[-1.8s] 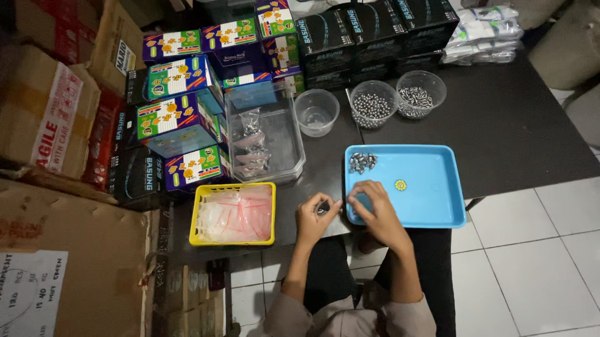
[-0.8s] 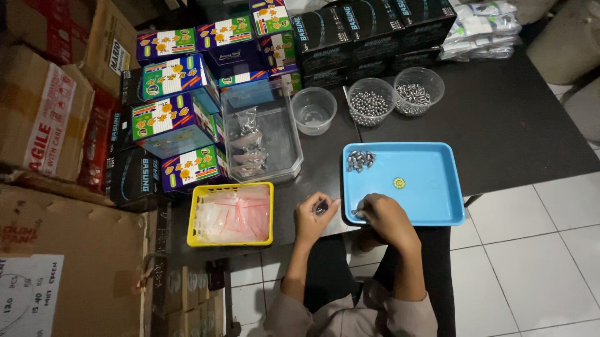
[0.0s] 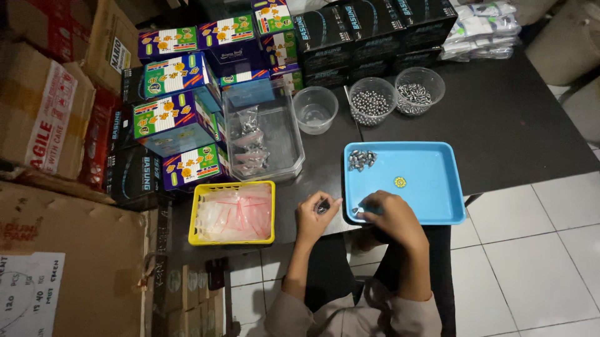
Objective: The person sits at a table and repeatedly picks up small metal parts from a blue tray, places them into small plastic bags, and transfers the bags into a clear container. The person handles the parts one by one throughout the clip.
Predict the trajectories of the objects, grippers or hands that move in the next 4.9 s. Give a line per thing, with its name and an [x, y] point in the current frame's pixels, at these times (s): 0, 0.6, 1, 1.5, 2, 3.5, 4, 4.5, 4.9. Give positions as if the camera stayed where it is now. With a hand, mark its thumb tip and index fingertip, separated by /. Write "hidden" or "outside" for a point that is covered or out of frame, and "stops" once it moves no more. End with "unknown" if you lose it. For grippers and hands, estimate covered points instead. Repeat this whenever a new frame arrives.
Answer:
few small metal parts: [359, 212] [357, 203] hidden hidden hidden [356, 214] [362, 214] [327, 205] [323, 205]
right hand: [361, 214]/[362, 205] [354, 203]/[356, 199] [346, 196]/[345, 191] [356, 210]/[356, 204] [333, 205]/[331, 195] [354, 227]/[350, 216] [351, 227]/[351, 219] [327, 210]/[326, 206] [327, 205]/[326, 199]

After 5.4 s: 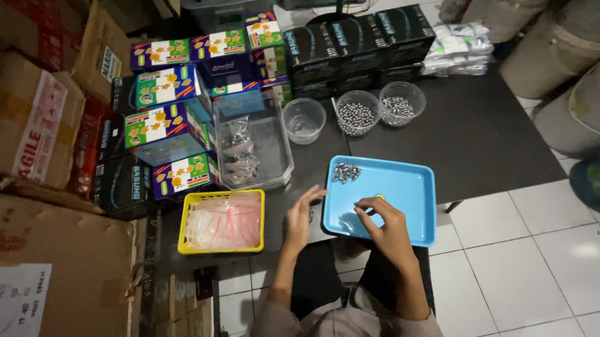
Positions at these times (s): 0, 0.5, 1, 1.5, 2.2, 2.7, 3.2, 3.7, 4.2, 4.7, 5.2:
small clear zip bag: [310, 215] [343, 209] [376, 202] [384, 209] [379, 213] [378, 217] [373, 219] [369, 219] [345, 194] [269, 107] [243, 97]
left hand: [301, 198]/[318, 190] [322, 180]/[343, 164] [371, 191]/[380, 182] [373, 207]/[385, 203] [375, 212]/[380, 210] [376, 213]/[379, 212] [363, 215]/[368, 214] [356, 213]/[360, 215] [343, 191]/[337, 189] [242, 120]/[245, 120] [239, 128]/[244, 131]
right hand: [356, 211]/[354, 207] [340, 221]/[342, 204] [364, 210]/[369, 199] [389, 209]/[389, 203] [380, 212]/[382, 212] [377, 212]/[380, 214] [378, 214]/[380, 216] [380, 216]/[382, 218] [358, 193]/[351, 192] [276, 99]/[276, 103] [242, 91]/[243, 95]

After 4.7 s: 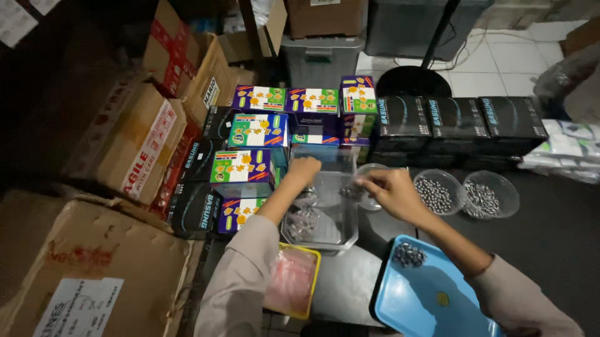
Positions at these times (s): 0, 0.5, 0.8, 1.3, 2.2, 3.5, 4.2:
small clear zip bag: [351, 191] [324, 167] [310, 171] [307, 177] stops
left hand: [309, 172]/[312, 171] [305, 181]/[309, 185] [302, 180]/[307, 184] [302, 187]/[303, 184] [288, 277]/[282, 256] [292, 284]/[298, 281] [273, 289]/[273, 288]
right hand: [358, 183]/[357, 187] [322, 157]/[322, 160] [309, 166]/[310, 167] [306, 174]/[306, 177] outside [419, 335]/[409, 329] [306, 299]/[295, 285]

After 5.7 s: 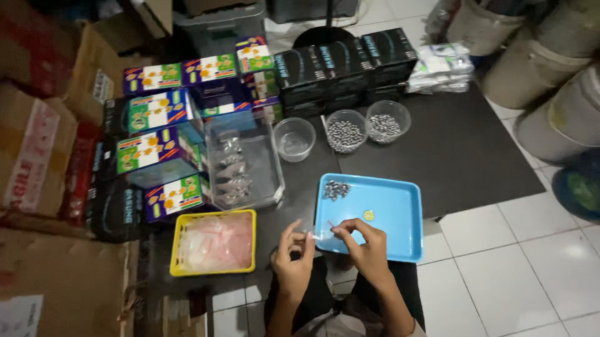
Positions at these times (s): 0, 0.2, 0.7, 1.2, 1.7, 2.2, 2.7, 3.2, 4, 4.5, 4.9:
small clear zip bag: [319, 234] [325, 236] [338, 236] [338, 228] [335, 223] [333, 236] [331, 236] [335, 244] [342, 256] [313, 240] [315, 236]
left hand: [310, 235]/[300, 222] [318, 235]/[314, 226] [352, 250]/[343, 216] [342, 233]/[342, 214] [335, 231]/[329, 234] [329, 233]/[323, 244] [328, 241]/[316, 250] [349, 249]/[348, 237] [349, 260]/[355, 249] [324, 236]/[314, 237] [320, 233]/[315, 234]
right hand: [335, 230]/[337, 233] [335, 239]/[334, 231] [339, 233]/[361, 230] [344, 229]/[343, 218] [343, 228]/[363, 222] [340, 232]/[343, 234] [340, 251]/[340, 240] [332, 247]/[332, 242] [334, 270]/[334, 264] [351, 207]/[348, 182] [340, 203]/[335, 175]

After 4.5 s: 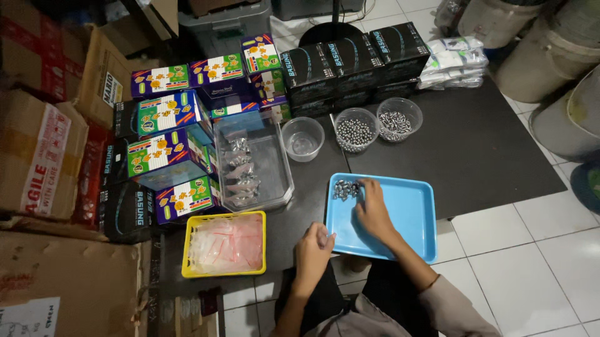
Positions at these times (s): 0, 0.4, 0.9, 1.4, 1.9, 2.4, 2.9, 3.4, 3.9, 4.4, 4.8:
blue plastic tray: [382, 217] [378, 209] [371, 197] stops
small clear zip bag: [323, 240] [325, 236] [329, 233] [328, 230] [311, 230] [312, 221] [311, 223] [310, 218] [308, 221] stops
pile of small metal parts: [346, 190] [339, 185] [327, 189] [331, 208] [335, 222] stops
left hand: [335, 236]/[325, 237] [331, 232]/[325, 234] [331, 234]/[328, 234] [334, 236]/[331, 231] [328, 221]/[314, 227] [334, 218]/[316, 218] [324, 222]/[316, 218] [328, 215]/[309, 213] [326, 214]/[310, 219] [325, 214]/[311, 219] [321, 213]/[308, 222]
right hand: [362, 206]/[358, 181] [351, 202]/[345, 174] [333, 209]/[318, 177] [350, 224]/[326, 202] [363, 223]/[350, 203] [346, 225]/[345, 220] [313, 225]/[314, 218] [357, 216]/[348, 202] [324, 221]/[324, 213] [340, 203]/[335, 193] [327, 207]/[326, 201]

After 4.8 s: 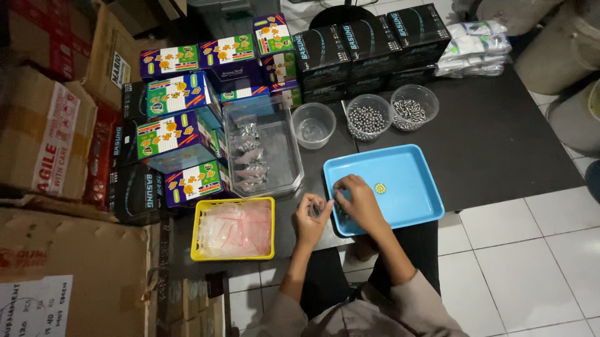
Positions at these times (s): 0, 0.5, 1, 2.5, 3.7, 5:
right hand: [336, 194]/[336, 189] [340, 193]/[339, 190] [337, 200]/[340, 192] [319, 210]/[320, 201] [325, 210]/[323, 202] [325, 215]/[322, 205]

